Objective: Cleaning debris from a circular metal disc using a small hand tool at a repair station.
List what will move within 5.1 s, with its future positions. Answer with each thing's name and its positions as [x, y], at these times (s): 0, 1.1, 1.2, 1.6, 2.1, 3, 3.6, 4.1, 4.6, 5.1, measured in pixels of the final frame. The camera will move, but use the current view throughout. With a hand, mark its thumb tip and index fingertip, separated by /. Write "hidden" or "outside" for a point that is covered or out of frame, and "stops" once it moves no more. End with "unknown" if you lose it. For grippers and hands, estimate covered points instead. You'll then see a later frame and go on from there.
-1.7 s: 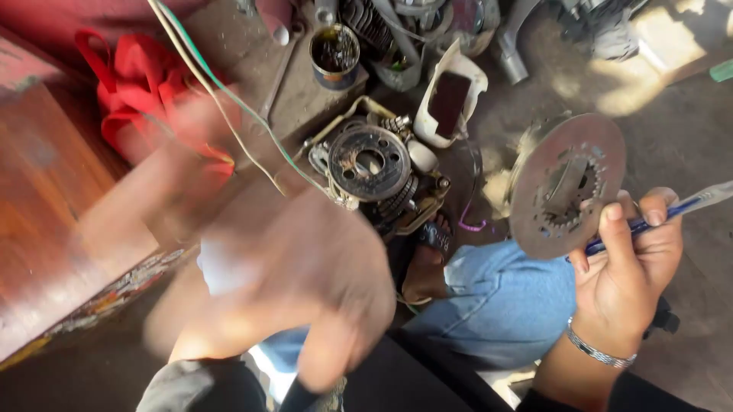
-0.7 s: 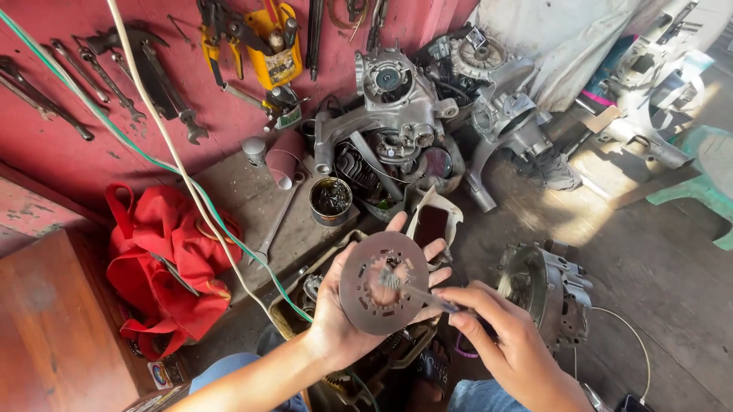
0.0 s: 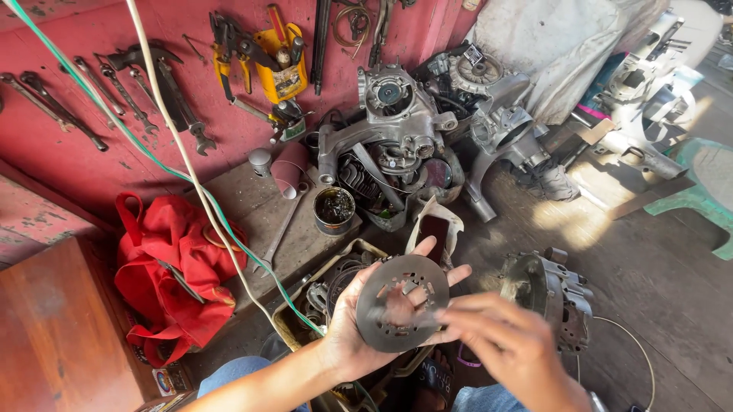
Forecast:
blue-handled toothbrush: [435, 315] [454, 294] [439, 304] [433, 321] [441, 300] [413, 337] [431, 319] [433, 315] [434, 311] [435, 299]
right hand: [453, 332]/[442, 317] [468, 317]/[457, 299] [461, 322]/[450, 302] [453, 328]/[442, 311] [459, 323]/[447, 304] [448, 335]/[434, 317] [454, 331]/[444, 312] [456, 332]/[445, 316] [460, 323]/[447, 304] [465, 322]/[448, 303]

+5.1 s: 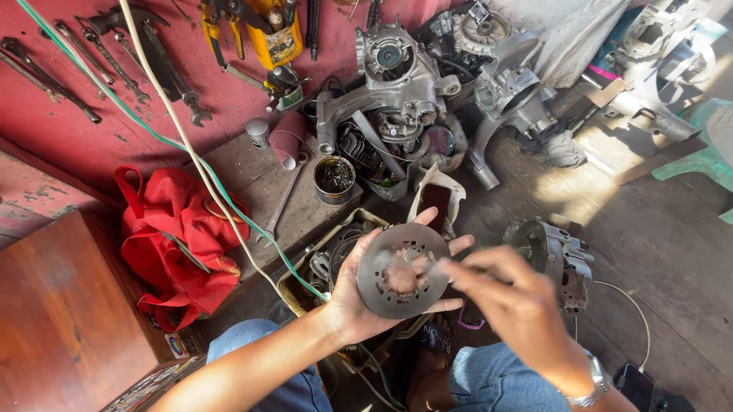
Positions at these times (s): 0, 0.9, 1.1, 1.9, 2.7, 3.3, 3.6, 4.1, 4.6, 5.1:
blue-handled toothbrush: [433, 264] [411, 313] [439, 279] [408, 311] [438, 281] [411, 314] [407, 316] [444, 283] [420, 309] [438, 288]
right hand: [463, 287]/[446, 268] [444, 316]/[432, 304] [461, 299]/[450, 280] [444, 312]/[432, 295] [456, 304]/[452, 290] [443, 325]/[437, 311] [442, 324]/[436, 308] [459, 305]/[456, 294] [451, 313]/[445, 300] [459, 310]/[454, 296]

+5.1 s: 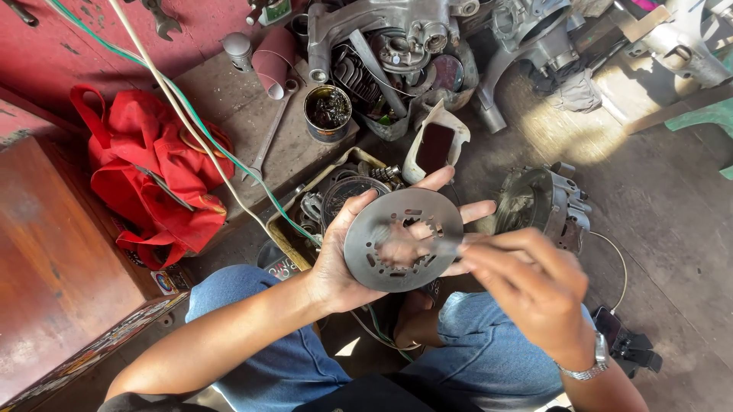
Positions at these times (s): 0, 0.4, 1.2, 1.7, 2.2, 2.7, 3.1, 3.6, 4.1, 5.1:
circular slotted metal disc: [403, 239] [402, 239] [401, 241] [403, 242] [403, 240] [406, 240] [403, 240] [399, 240] [397, 213] [434, 227]
blue-handled toothbrush: [442, 244] [450, 242] [408, 278] [461, 234] [420, 271] [446, 243] [452, 232] [405, 280] [540, 165] [601, 275]
left hand: [373, 190]/[451, 168] [372, 192]/[452, 171] [371, 197]/[446, 178] [375, 199]/[443, 179] [375, 198]/[446, 179] [376, 197]/[445, 181] [374, 196]/[442, 178] [373, 197]/[444, 180] [365, 175]/[438, 154] [377, 185]/[432, 189]
right hand: [464, 268]/[459, 254] [469, 261]/[468, 249] [447, 277]/[444, 265] [476, 256]/[475, 245] [454, 271]/[450, 259] [465, 267]/[463, 251] [471, 258]/[469, 244] [445, 283]/[442, 268] [519, 160]/[521, 162] [508, 192]/[486, 172]

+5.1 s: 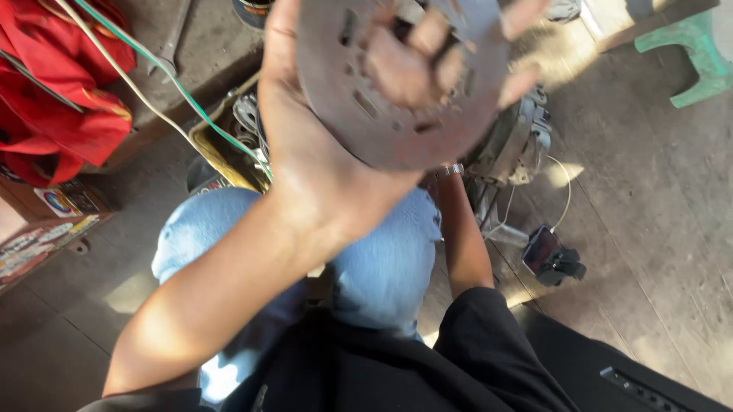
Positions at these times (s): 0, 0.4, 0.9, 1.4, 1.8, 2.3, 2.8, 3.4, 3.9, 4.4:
circular slotted metal disc: [403, 59] [284, 283] [269, 307] [346, 256] [342, 230] [297, 215] [273, 213] stops
blue-handled toothbrush: [582, 177] [607, 238] [445, 379] [387, 276] [397, 236] [330, 258] [347, 218] [332, 244] [338, 241] [334, 246]
left hand: outside [205, 330]/[258, 172] [183, 338]/[250, 162] [281, 230]/[367, 156] [265, 200]/[367, 150] [217, 184]/[315, 140] [197, 185]/[291, 129] [209, 190]/[300, 140] [194, 183]/[292, 125] [205, 186]/[298, 132]
right hand: [486, 90]/[463, 67] [594, 242]/[572, 198] [496, 396]/[489, 344] [405, 266]/[456, 244] [395, 244]/[457, 223] [374, 256]/[383, 237] [390, 230]/[386, 220] [370, 234]/[361, 229] [383, 236]/[370, 226] [378, 242]/[367, 234]

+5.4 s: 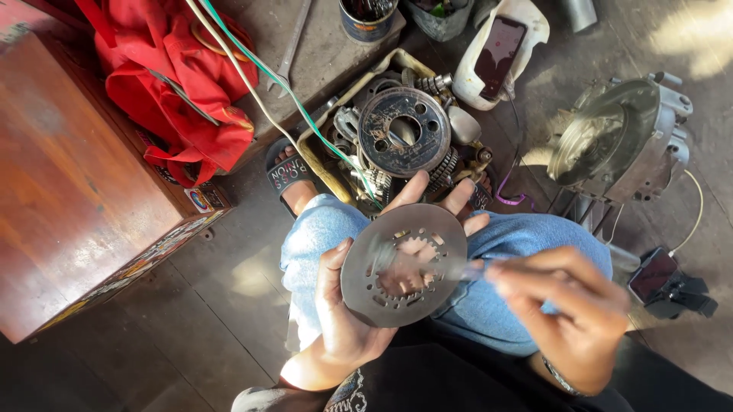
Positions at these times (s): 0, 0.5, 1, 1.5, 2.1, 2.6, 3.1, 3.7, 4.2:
circular slotted metal disc: [404, 265] [404, 270] [403, 270] [406, 274] [407, 277] [406, 280] [409, 279] [424, 301] [410, 278]
blue-handled toothbrush: [460, 267] [467, 253] [456, 265] [441, 301] [466, 268] [444, 302] [466, 281] [495, 259] [498, 234]
left hand: [349, 242]/[423, 180] [347, 244]/[420, 183] [350, 242]/[423, 177] [349, 249]/[425, 174] [356, 247]/[428, 177] [349, 250]/[422, 177] [355, 248]/[426, 184] [369, 259]/[458, 185] [359, 241]/[440, 175]
right hand: [502, 288]/[493, 280] [502, 285]/[492, 274] [493, 292]/[479, 280] [495, 306]/[477, 291] [499, 300]/[485, 281] [502, 309]/[481, 295] [511, 303]/[495, 286] [537, 291]/[517, 270] [513, 281]/[503, 259]

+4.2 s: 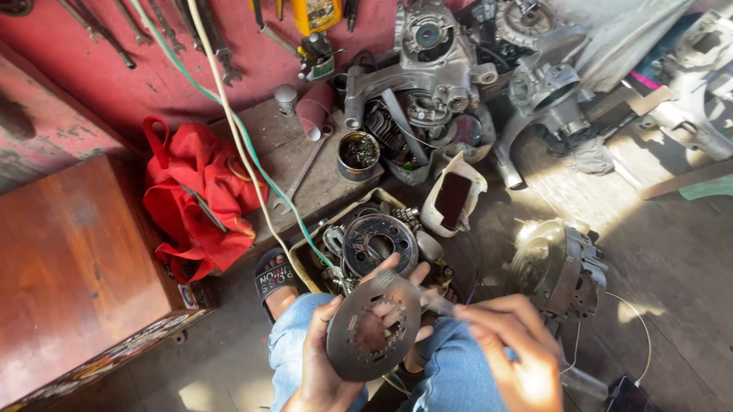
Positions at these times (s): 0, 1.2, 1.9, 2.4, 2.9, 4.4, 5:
blue-handled toothbrush: [438, 303] [418, 319] [392, 362] [397, 350] [413, 323] [383, 370] [396, 344]
right hand: [451, 341]/[442, 322] [448, 351]/[432, 329] [440, 360]/[421, 340] [443, 354]/[426, 335] [451, 350]/[430, 330] [441, 362]/[419, 346] [443, 352]/[423, 335]

